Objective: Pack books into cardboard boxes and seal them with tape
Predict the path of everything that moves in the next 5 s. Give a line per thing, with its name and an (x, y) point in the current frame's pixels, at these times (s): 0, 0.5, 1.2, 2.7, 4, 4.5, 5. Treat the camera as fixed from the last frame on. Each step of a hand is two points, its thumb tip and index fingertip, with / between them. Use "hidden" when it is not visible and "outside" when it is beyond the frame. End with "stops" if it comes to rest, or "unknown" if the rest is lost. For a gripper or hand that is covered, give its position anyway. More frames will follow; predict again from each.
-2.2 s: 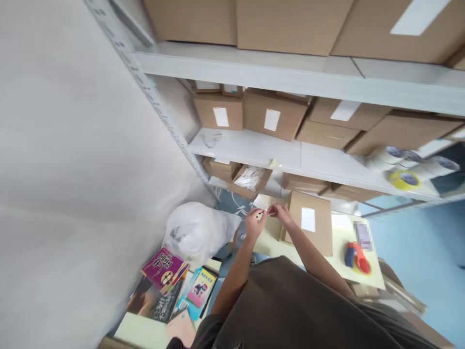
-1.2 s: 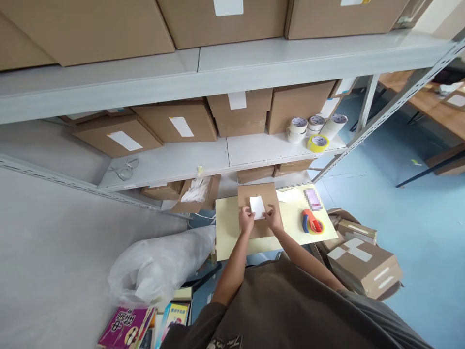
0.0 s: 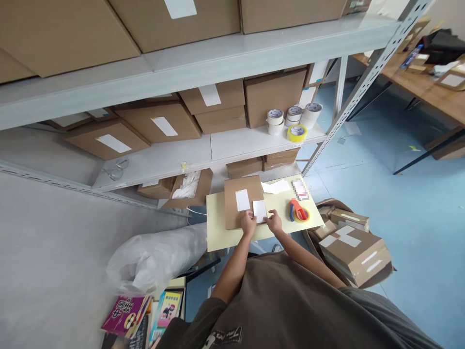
taped cardboard box: (244, 201) (244, 201) (246, 202) (236, 194) (365, 217) (347, 194) (319, 191)
left hand: (255, 217)/(253, 213) (257, 218)/(252, 213) (249, 217)/(245, 206) (227, 214)/(222, 201) (382, 229)/(373, 209) (361, 203)/(352, 192) (314, 190)/(309, 180)
right hand: (266, 218)/(268, 213) (266, 218)/(268, 214) (265, 217)/(267, 208) (244, 218)/(245, 210) unknown

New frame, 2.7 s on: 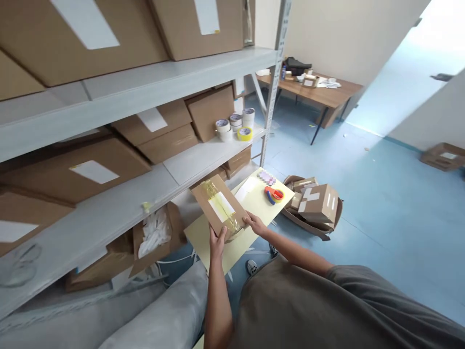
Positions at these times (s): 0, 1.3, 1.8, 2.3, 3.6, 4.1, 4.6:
taped cardboard box: (220, 207) (314, 175) (297, 166) (280, 173) stops
orange and blue tape dispenser: (273, 195) (273, 195) (273, 195) (273, 195) (273, 192) (274, 195) (262, 183)
left hand: (225, 225)/(211, 219) (328, 173)/(317, 164) (310, 163)/(301, 159) (280, 167)/(273, 163) (257, 202)/(250, 199) (265, 205)/(259, 202) (250, 189)/(246, 185)

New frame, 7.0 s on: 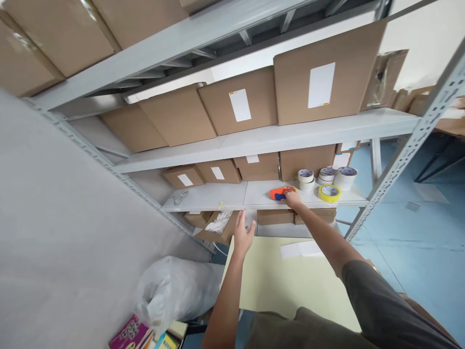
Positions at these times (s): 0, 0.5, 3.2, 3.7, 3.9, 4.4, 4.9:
small stack of purple books: hidden (130, 344) outside (95, 348) (152, 297) (255, 244) (250, 230)
left hand: (254, 221)/(245, 208) (242, 237)/(239, 226) outside outside (154, 324)/(155, 302) (245, 262)/(245, 244) (259, 246)/(260, 235)
right hand: (282, 199)/(283, 195) (273, 197)/(273, 188) outside (130, 333)/(137, 318) (176, 295)/(181, 282) (268, 257)/(271, 248) (255, 249)/(257, 241)

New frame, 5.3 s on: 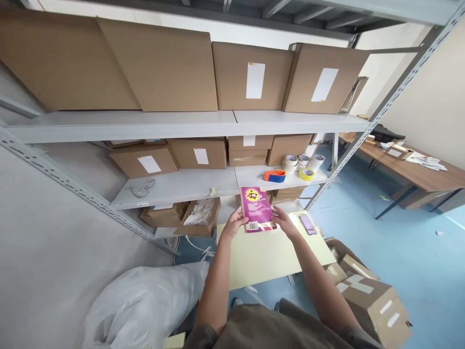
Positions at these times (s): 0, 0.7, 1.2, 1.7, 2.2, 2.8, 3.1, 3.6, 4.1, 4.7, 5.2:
orange and blue tape dispenser: (274, 176) (274, 176) (274, 176) (274, 176) (274, 176) (274, 176) (274, 176) (274, 176) (270, 176) (283, 197) (299, 236)
small stack of purple books: (256, 208) (263, 197) (267, 204) (257, 234) (252, 236) (229, 238) stops
left hand: (250, 218)/(248, 204) (273, 212)/(263, 198) (263, 215)/(254, 202) (254, 242)/(243, 236) (251, 250)/(247, 243) (230, 243)/(226, 238) (240, 226)/(236, 221) (269, 200)/(262, 194) (265, 201)/(257, 197) (256, 217)/(252, 212) (263, 234)/(257, 229)
right hand: (270, 218)/(270, 208) (272, 221)/(269, 209) (283, 211)/(281, 206) (271, 235)/(271, 233) (259, 242)/(259, 242) (243, 231)/(245, 226) (260, 213)/(260, 208) (283, 195)/(280, 185) (275, 180)/(272, 176) (286, 205)/(283, 200) (304, 243)/(300, 239)

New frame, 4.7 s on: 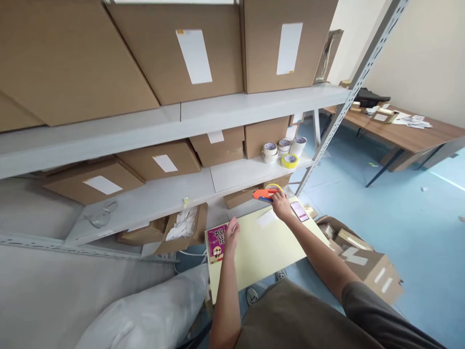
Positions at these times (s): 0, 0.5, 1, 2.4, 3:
orange and blue tape dispenser: (267, 194) (292, 228) (298, 236) stops
left hand: (240, 224)/(236, 216) (250, 239)/(245, 233) (264, 243)/(256, 236) outside outside
right hand: (272, 202)/(268, 197) (298, 235)/(293, 231) (299, 235)/(296, 227) (154, 346)/(146, 334) outside/(141, 346)

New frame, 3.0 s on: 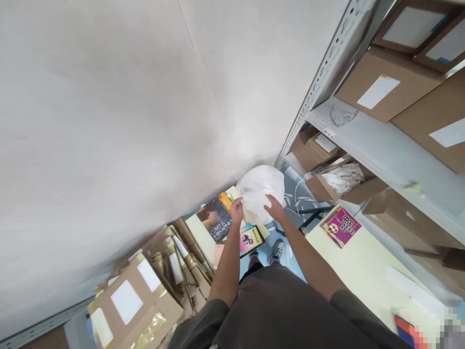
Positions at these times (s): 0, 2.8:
white foam wrapping sheet: (254, 204) (347, 261)
right hand: (263, 206)/(263, 195) (372, 297)/(373, 302)

